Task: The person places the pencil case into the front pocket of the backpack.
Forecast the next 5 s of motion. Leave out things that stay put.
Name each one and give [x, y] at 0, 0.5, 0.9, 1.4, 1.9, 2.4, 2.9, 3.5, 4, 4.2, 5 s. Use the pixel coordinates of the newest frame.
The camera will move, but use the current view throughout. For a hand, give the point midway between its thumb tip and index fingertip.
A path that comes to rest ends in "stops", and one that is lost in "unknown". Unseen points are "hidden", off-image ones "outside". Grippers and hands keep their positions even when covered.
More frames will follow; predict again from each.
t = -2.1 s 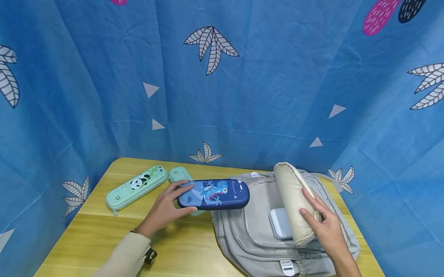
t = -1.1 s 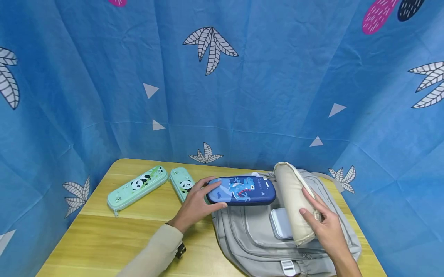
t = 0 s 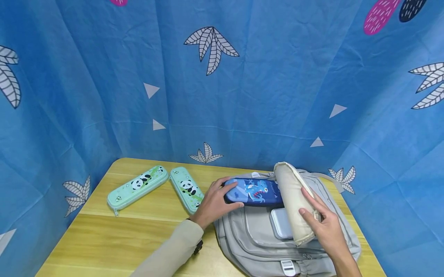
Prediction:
dark blue dinosaur pencil case: [255, 192] [261, 192] [266, 193] stops
left hand: [242, 191] [248, 192] [254, 193] [258, 194] [258, 194] [257, 194] [258, 194] [259, 194] [261, 195] [263, 195] [258, 191]

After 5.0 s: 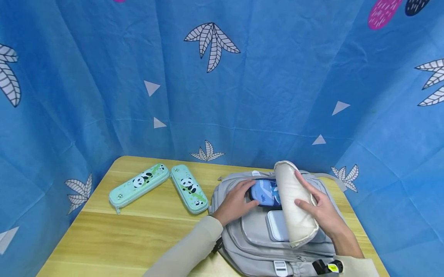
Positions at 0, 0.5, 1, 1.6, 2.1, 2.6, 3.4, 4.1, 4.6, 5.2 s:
left hand: [259, 189] [254, 189] [258, 189] [265, 189] [266, 189] [262, 190] [230, 185] [195, 179] [170, 178] [141, 183]
right hand: [295, 184] [302, 184] [303, 182] [302, 182] [302, 181] [305, 183] stops

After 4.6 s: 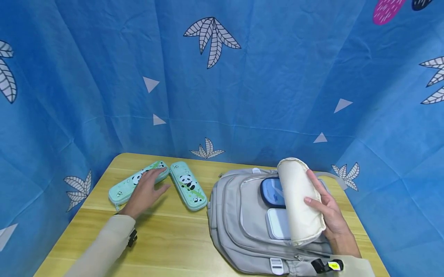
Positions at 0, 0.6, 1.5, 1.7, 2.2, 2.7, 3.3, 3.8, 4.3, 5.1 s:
mint green panda pencil case: [137, 182] [139, 181] [141, 181] [140, 181] [139, 178] [144, 174] [163, 176] [176, 178] [194, 184] [212, 189]
left hand: [170, 176] [140, 181] [129, 190] [129, 189] [128, 188] [132, 182] [151, 181] [164, 183] [181, 187] [199, 191]

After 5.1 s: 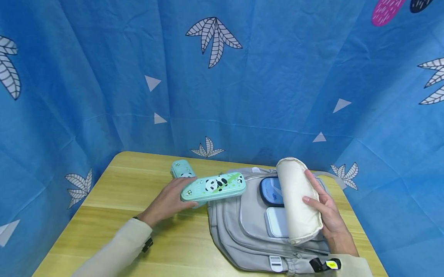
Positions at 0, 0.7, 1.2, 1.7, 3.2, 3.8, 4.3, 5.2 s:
mint green panda pencil case: [213, 188] [231, 198] [239, 205] [249, 211] [269, 213] stops
gray backpack: [278, 219] [278, 220] [278, 220] [278, 227] stops
left hand: [200, 189] [216, 199] [223, 204] [233, 209] [258, 211] [267, 212] [259, 211] [260, 210]

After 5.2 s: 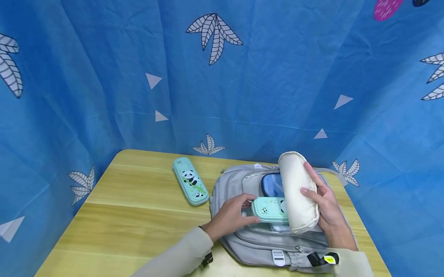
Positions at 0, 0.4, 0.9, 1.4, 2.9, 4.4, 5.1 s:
mint green panda pencil case: [191, 181] [191, 181] [191, 181] [191, 181] [191, 181] [189, 180] [181, 181]
left hand: [261, 207] [267, 207] [271, 206] [272, 207] [243, 192] [209, 185] [191, 188]

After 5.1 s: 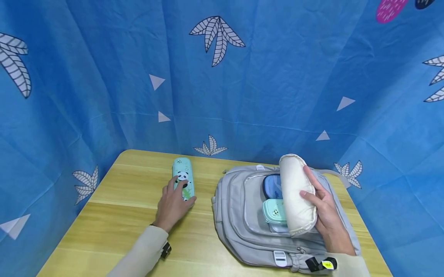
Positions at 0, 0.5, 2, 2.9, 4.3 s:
mint green panda pencil case: [183, 182] [181, 180] [180, 180] [184, 175] [227, 182]
left hand: [193, 188] [185, 188] [177, 189] [178, 184] [216, 189]

